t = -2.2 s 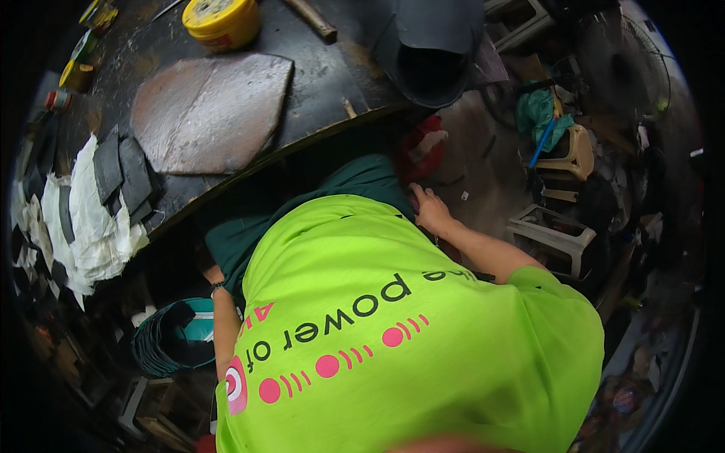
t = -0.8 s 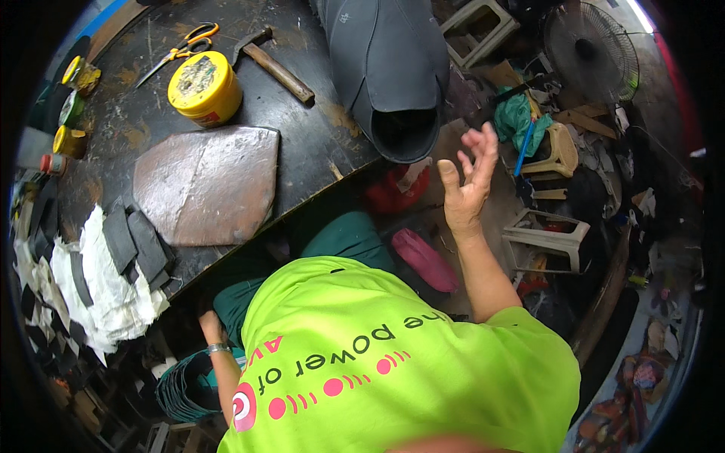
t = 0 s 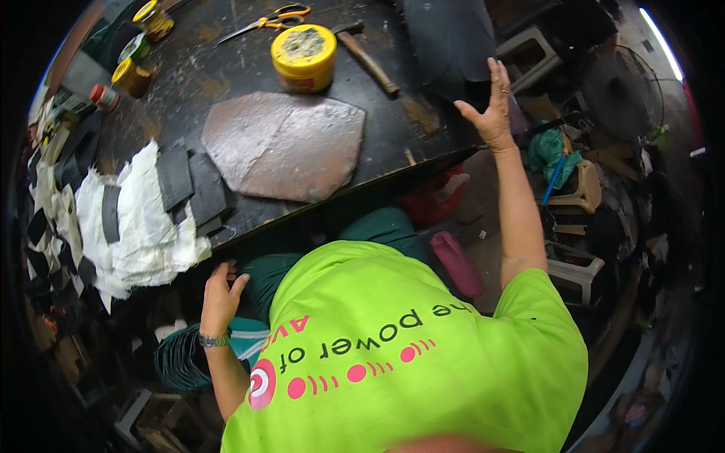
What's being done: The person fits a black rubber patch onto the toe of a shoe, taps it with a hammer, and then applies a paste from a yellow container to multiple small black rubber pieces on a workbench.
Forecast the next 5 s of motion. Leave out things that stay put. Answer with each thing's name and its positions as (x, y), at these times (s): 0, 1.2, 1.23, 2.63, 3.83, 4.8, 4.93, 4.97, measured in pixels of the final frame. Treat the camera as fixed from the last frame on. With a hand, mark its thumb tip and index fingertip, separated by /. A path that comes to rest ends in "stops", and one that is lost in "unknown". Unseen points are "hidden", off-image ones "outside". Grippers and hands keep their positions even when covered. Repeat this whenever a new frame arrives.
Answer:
yellow paste tub: (305, 62) (336, 61) (338, 60) (313, 239) (336, 281) (358, 86) (367, 85) (370, 83)
yellow tub lid: (304, 46) (335, 49) (338, 48) (344, 238) (373, 285) (363, 73) (383, 48) (388, 38)
stack of black shoe uppers: (451, 40) (441, 17) stops
left hand: (244, 276)/(234, 263) (348, 90)/(313, 39) (351, 90)/(316, 39) (321, 285)/(348, 193) (346, 326)/(367, 255) (366, 135)/(356, 62) (369, 121)/(362, 53) (370, 120)/(363, 52)
right hand: (455, 104)/(490, 60) (338, 18)/(334, 4) (328, 16)/(326, 2) (299, 235)/(319, 192) (325, 271)/(331, 253) (348, 98)/(362, 44) (373, 53)/(380, 23) (385, 45)/(388, 20)

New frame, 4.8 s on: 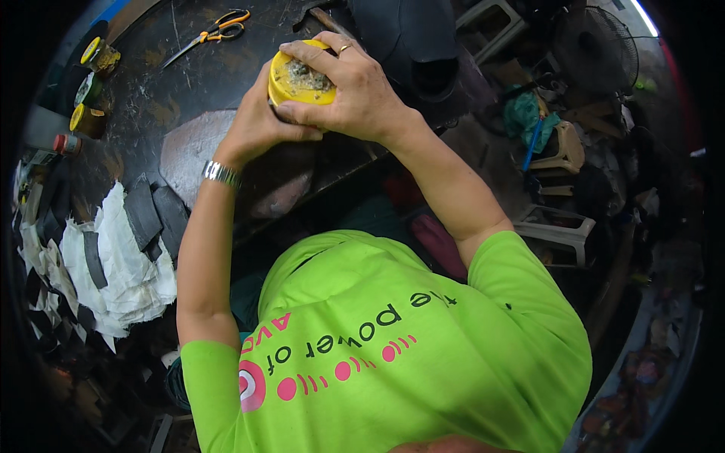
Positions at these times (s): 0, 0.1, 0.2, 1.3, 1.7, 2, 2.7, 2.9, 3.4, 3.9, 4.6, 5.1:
yellow paste tub: (301, 88) (313, 84) (317, 81) (314, 57) stops
yellow tub lid: (304, 74) (322, 43) (326, 31) (468, 79) (466, 84) stops
white cloth with black patch: (113, 247) (113, 247) (113, 247) (113, 247) (113, 247) (113, 247) (99, 220) (141, 151) (222, 174) (220, 175) (207, 180) (209, 185)
left hand: (319, 138)/(298, 62) (322, 121)/(305, 50) (323, 120)/(306, 49) (303, 135)/(283, 82) (192, 252)/(176, 240) (112, 280)/(100, 278) (79, 261)/(55, 263) (102, 255)/(81, 256) (78, 281)/(76, 287) (103, 262)/(85, 271) (260, 202)/(249, 168) (222, 220)/(227, 187)
right hand: (289, 106)/(297, 44) (307, 53)/(315, 16) (319, 41)/(323, 12) (489, 58)/(513, 53) (217, 186)/(192, 177) (153, 238)/(130, 227) (106, 194)/(91, 188) (184, 114)/(179, 107) (271, 146)/(265, 90) (276, 158)/(247, 115) (310, 49)/(328, 39) (329, 90)/(333, 62)

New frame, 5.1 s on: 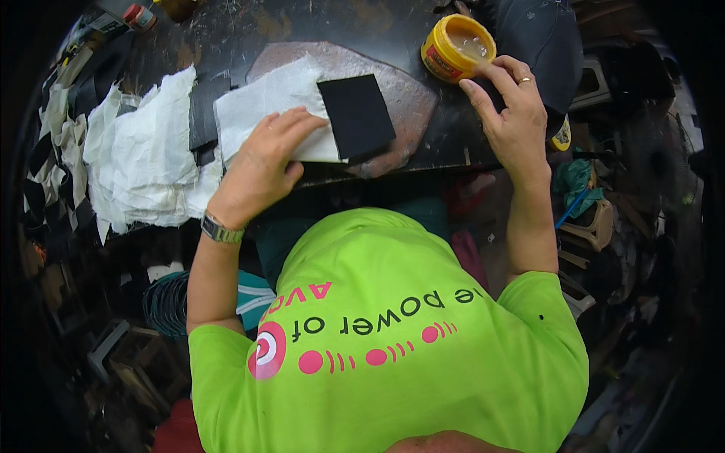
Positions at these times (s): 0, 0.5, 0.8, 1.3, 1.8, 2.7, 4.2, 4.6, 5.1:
white cloth with black patch: (300, 116) (310, 108) (308, 120) (309, 136) (314, 138) (317, 136) (316, 85) (309, 51) (314, 21)
left hand: (297, 156)/(322, 125) (301, 99)/(308, 100) (307, 105)/(316, 103) (325, 145)/(329, 118) (338, 147)/(334, 99) (329, 138)/(308, 75) (298, 33)/(290, 26) (302, 2)/outside outside
right hand: (467, 88)/(480, 65) (343, 113)/(306, 105) (341, 135)/(314, 113) (363, 183)/(331, 168) (358, 91)/(342, 82) (397, 39)/(349, 49) (378, 56)/(364, 17) outside outside

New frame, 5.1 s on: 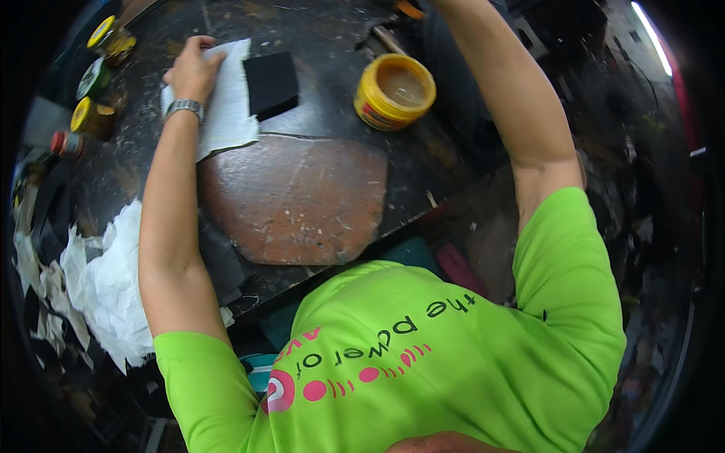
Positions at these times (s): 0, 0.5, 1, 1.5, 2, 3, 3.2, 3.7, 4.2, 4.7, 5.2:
orange-handled scissors: (408, 9) (448, 179) (429, 158) (439, 158) stops
white cloth with black patch: (236, 94) (218, 123) stops
white cloth with black patch: (145, 255) (145, 255) (145, 255) (117, 245) (287, 248) (286, 221) (287, 222) (286, 217) (276, 193) (278, 192) (247, 187)
left hand: (222, 52)/(206, 41) (168, 92)/(156, 75) (176, 283)/(157, 267) (114, 268)/(108, 256) (298, 194)/(300, 178) (315, 215)/(258, 162) (282, 192)/(252, 160) (264, 167)/(248, 157) (251, 136)/(240, 128) (253, 129)/(242, 127) (211, 127)/(203, 117)
right hand: outside (458, 193)/(458, 148) (416, 169)/(419, 133) (402, 70)/(394, 61) (412, 112)/(434, 97) (297, 171)/(275, 141) (306, 172)/(281, 157) (397, 70)/(377, 61) (405, 105)/(417, 85) (317, 258)/(293, 223) (378, 270)/(343, 234)

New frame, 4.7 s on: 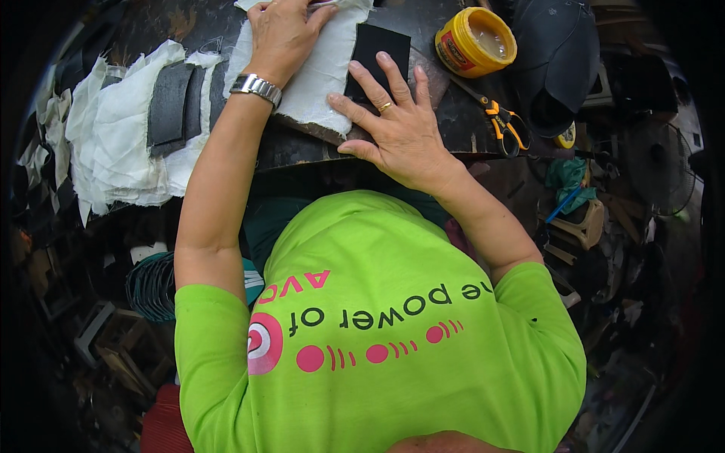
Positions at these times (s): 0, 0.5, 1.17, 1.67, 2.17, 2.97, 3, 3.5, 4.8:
white cloth with black patch: (331, 68) (312, 33) outside outside outside stops
white cloth with black patch: hidden hidden hidden hidden hidden (195, 99) (195, 99) (195, 99) (279, 22)
white cloth with dark grey patch: (138, 104) (138, 104) hidden hidden hidden (144, 101) (145, 101) (148, 96) (134, 59)
left hand: (332, 10)/(321, 5) outside outside outside outside (182, 130)/(168, 107) (182, 129)/(168, 108) (176, 115)/(168, 109) (85, 107)/(73, 107)
right hand: (340, 150)/(331, 105) (411, 162)/(386, 117) (377, 136)/(381, 79) (367, 140)/(371, 80) (395, 125)/(392, 77) (501, 69)/(514, 60) (500, 72)/(514, 61) (241, 99)/(189, 41) (322, 2)/outside

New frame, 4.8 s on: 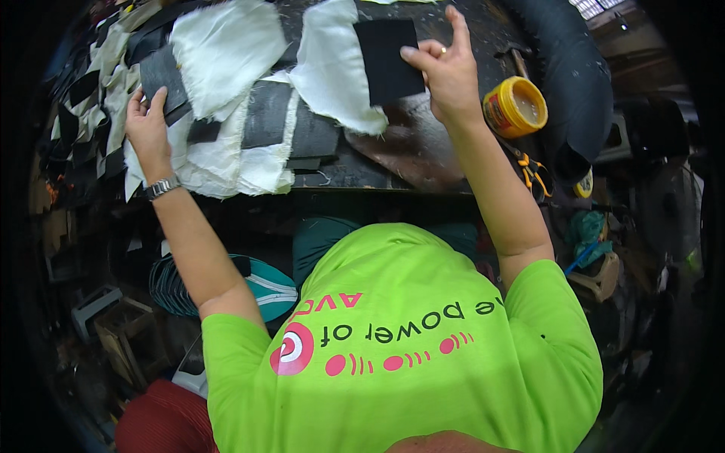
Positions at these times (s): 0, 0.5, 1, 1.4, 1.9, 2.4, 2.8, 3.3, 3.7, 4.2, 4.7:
white cloth with black patch: (357, 62) (385, 139) (387, 142) (384, 139) (403, 99) (400, 97) (395, 99) (396, 97) outside outside outside
white cloth with dark grey patch: (213, 59) (225, 69) stops
left hand: (161, 85)/(147, 81) (401, 151)/(408, 120) (413, 152)/(411, 93) (400, 97)/(402, 75) (403, 56)/(391, 52) (403, 66)/(391, 55) (399, 68)/(387, 57) (400, 51)/(398, 41) outside outside outside
right hand: (401, 55)/(437, 9) (443, 159)/(467, 97) (425, 122)/(429, 95) (428, 122)/(421, 102) (514, 109)/(461, 83) (413, 173)/(412, 133) (437, 159)/(426, 140) (439, 197)/(436, 163) (461, 171)/(474, 125) (458, 172)/(474, 129) (451, 170)/(472, 125)

